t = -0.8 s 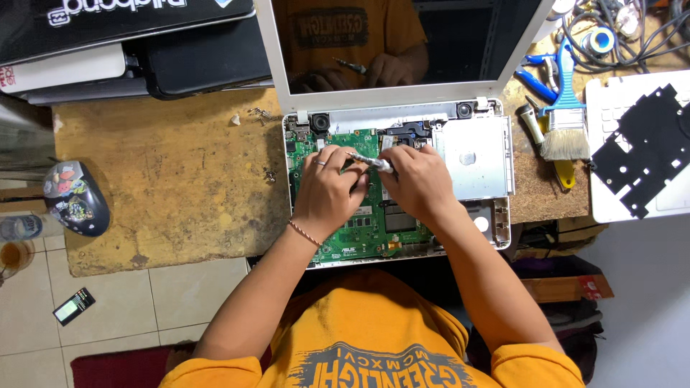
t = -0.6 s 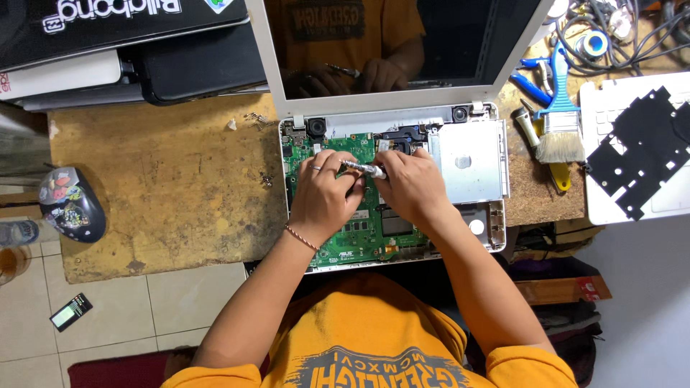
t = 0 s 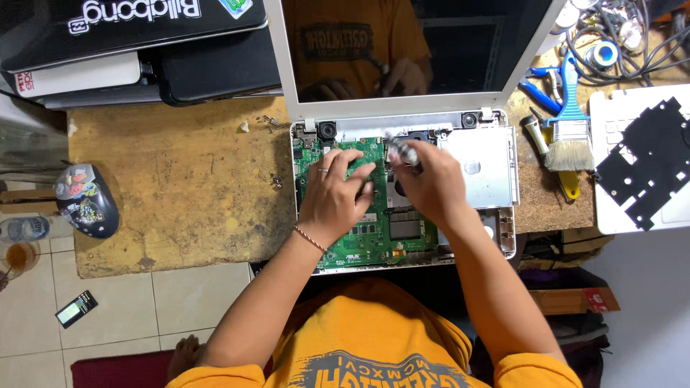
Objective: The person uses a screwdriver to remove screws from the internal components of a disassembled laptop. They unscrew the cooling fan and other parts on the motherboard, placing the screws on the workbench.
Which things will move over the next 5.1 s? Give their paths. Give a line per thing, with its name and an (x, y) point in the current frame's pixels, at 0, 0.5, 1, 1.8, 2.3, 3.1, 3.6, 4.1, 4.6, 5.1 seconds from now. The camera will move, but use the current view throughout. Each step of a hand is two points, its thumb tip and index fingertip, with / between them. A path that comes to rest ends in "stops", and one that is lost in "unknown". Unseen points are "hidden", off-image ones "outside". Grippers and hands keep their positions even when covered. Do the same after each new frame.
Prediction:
silver screwdriver: (405, 153) (382, 133) (379, 136) (431, 181) (407, 233) (405, 184) (421, 175) (395, 180) stops
green laptop motherboard: (354, 216) (354, 216) (354, 216) (354, 216) (354, 216) (354, 216) (342, 214) (337, 214) (345, 216) (343, 214)
left hand: (368, 184)/(369, 171) (369, 183)/(373, 159) (368, 184)/(373, 156) (357, 176)/(367, 159) (379, 251)/(385, 241) (390, 261)/(395, 240) (396, 270)/(394, 248) (397, 268)/(389, 243) (326, 149)/(330, 143) (325, 147)/(327, 147)
right hand: (394, 161)/(398, 150) (387, 142)/(390, 136) (387, 149)/(390, 134) (418, 188)/(422, 199) (406, 249)/(406, 232) (401, 209)/(423, 206) (403, 204)/(424, 202) (385, 201)/(402, 202) stops

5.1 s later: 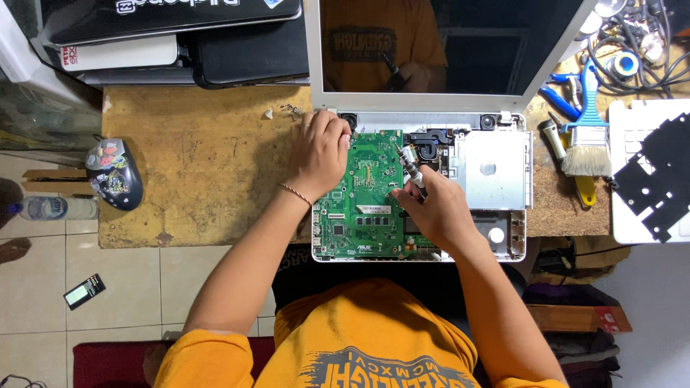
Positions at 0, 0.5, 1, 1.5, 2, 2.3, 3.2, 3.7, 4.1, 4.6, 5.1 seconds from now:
silver screwdriver: (413, 172) (424, 170) (427, 169) (426, 171) (425, 169) (426, 174) (425, 169) (430, 165) (431, 164) (440, 161) (461, 163)
green laptop motherboard: (361, 195) (360, 196) (359, 197) (358, 195) (357, 196) (358, 196) (358, 195) (358, 196) (360, 196) (363, 198) (374, 181)
small pile of screws: (294, 167) (294, 167) (294, 167) (294, 167) (291, 166) hidden hidden hidden hidden hidden (272, 166)
left hand: (345, 138)/(346, 139) (303, 90)/(301, 68) (258, 57)/(251, 30) (259, 162)/(255, 152) (289, 172)/(291, 159) (308, 170)/(309, 165) (284, 164)/(283, 162) (322, 67)/(309, 35) (320, 42)/(323, 39) (319, 44)/(324, 40) (318, 45)/(319, 35)
right hand: (402, 194)/(414, 198) (398, 194)/(417, 194) (397, 194)/(420, 194) (400, 193)/(416, 194) (400, 193)/(417, 194) (401, 193)/(417, 194) (402, 192)/(415, 192) (397, 185)/(421, 188) (398, 185)/(422, 189) (408, 176)/(428, 180) (423, 170)/(434, 180)

